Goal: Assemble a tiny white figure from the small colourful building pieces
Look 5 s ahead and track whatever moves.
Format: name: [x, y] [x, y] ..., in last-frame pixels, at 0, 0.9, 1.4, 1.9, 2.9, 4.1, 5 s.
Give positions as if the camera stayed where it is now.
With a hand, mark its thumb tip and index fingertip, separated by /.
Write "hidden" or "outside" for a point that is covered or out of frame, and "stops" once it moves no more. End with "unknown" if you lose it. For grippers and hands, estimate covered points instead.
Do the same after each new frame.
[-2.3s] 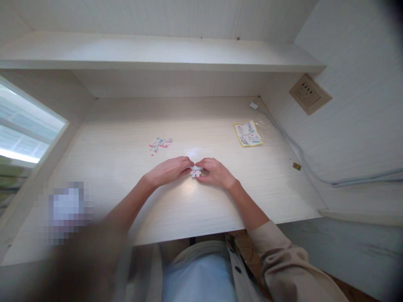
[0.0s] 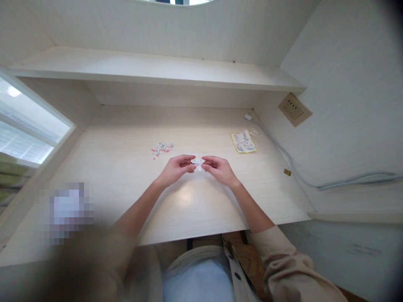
left hand: [197, 167]/[196, 158] [195, 162]/[194, 156] [193, 158]/[194, 155] [192, 161]/[192, 153] [181, 171]/[178, 166] [172, 148]/[173, 149] [173, 147]/[171, 150]
right hand: [203, 167]/[201, 159] [201, 162]/[199, 156] [200, 159]/[197, 155] [202, 162]/[200, 150] [205, 168]/[208, 160] stops

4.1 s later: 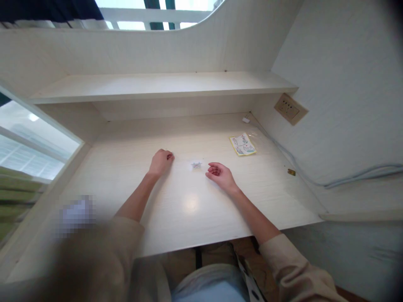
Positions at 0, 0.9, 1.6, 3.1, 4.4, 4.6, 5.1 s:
tiny white building piece: hidden hidden hidden [167, 161] [151, 175] [153, 174] [152, 168]
left hand: [174, 156]/[174, 157] [174, 155]/[173, 158] [174, 155]/[173, 155] [168, 165]/[166, 160] [152, 177]/[151, 175] [153, 176]/[153, 174] [152, 169]/[151, 168]
right hand: [207, 174]/[209, 165] [207, 174]/[208, 166] [208, 173]/[208, 166] [208, 170]/[208, 166] [171, 156]/[169, 158] [170, 156]/[170, 158] [164, 157]/[166, 159]

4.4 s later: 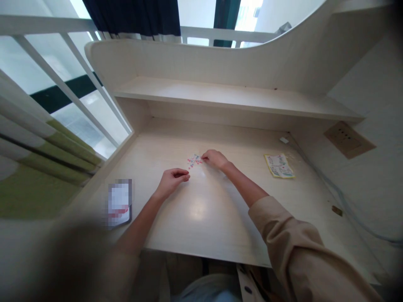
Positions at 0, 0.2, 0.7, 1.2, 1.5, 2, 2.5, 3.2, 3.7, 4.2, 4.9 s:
tiny white building piece: [189, 174] [191, 173] [190, 168] [189, 168] [191, 167] [227, 168] [253, 178] [251, 181] stops
tiny white building piece: hidden hidden [199, 158] [191, 164] [193, 165] [229, 168] [254, 178] [252, 181] stops
left hand: [191, 177]/[188, 174] [192, 176]/[190, 173] [191, 169]/[188, 167] [190, 170]/[188, 167] [193, 169]/[191, 166] [227, 173]/[225, 166] [253, 182]/[250, 176] [252, 185]/[249, 179] stops
right hand: [205, 159]/[202, 161] [204, 160]/[202, 161] [199, 159]/[200, 162] [193, 165]/[192, 167] [194, 166]/[193, 167] [230, 168]/[228, 167] [258, 179]/[253, 178] [256, 182]/[252, 180] stops

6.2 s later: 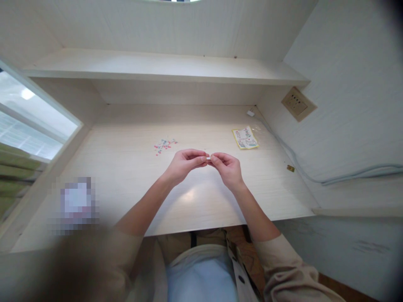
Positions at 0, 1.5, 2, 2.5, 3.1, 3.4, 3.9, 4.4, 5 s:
tiny white building piece: [207, 158] [206, 159] [183, 163] hidden hidden hidden [197, 157] stops
tiny white building piece: [210, 158] [208, 160] [195, 151] hidden hidden hidden hidden hidden hidden
tiny white building piece: hidden hidden hidden hidden [173, 139] [180, 140] [199, 156] stops
left hand: [206, 160]/[206, 156] [207, 161]/[206, 160] [184, 165]/[183, 164] [167, 162]/[166, 161] [169, 159]/[167, 158] [177, 158]/[175, 156] [197, 161]/[195, 157] [200, 160]/[197, 155] [201, 161]/[198, 157]
right hand: [212, 159]/[211, 157] [211, 160]/[208, 160] [196, 152]/[194, 152] [175, 141]/[174, 143] [175, 137]/[175, 140] [182, 138]/[180, 142] [200, 157]/[197, 158] [203, 160]/[200, 158] [204, 161]/[200, 161]

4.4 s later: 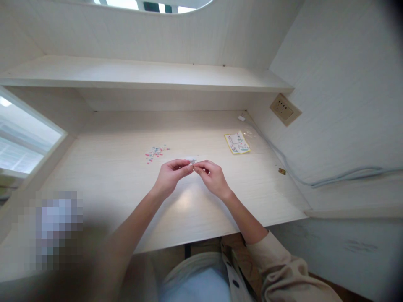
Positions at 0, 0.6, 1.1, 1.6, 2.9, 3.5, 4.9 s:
tiny white building piece: [192, 166] [192, 167] [193, 169] [194, 170] [195, 170] stops
left hand: [192, 169]/[190, 164] [193, 170]/[190, 165] [193, 172]/[194, 169] [195, 173]/[194, 169] [195, 175]/[194, 169] stops
right hand: [196, 168]/[192, 167] [196, 170]/[192, 169] [198, 167]/[195, 172] stops

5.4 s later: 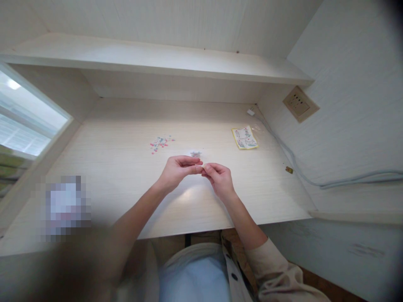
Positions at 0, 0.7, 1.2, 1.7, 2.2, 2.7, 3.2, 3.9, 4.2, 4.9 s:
left hand: [202, 169]/[200, 162] [201, 167]/[200, 161] [200, 168]/[200, 162] [201, 168]/[201, 162] [201, 169]/[200, 162] [202, 170]/[201, 163] [202, 169]/[201, 163] [204, 174]/[206, 172] [203, 174]/[207, 166] [203, 174]/[205, 166]

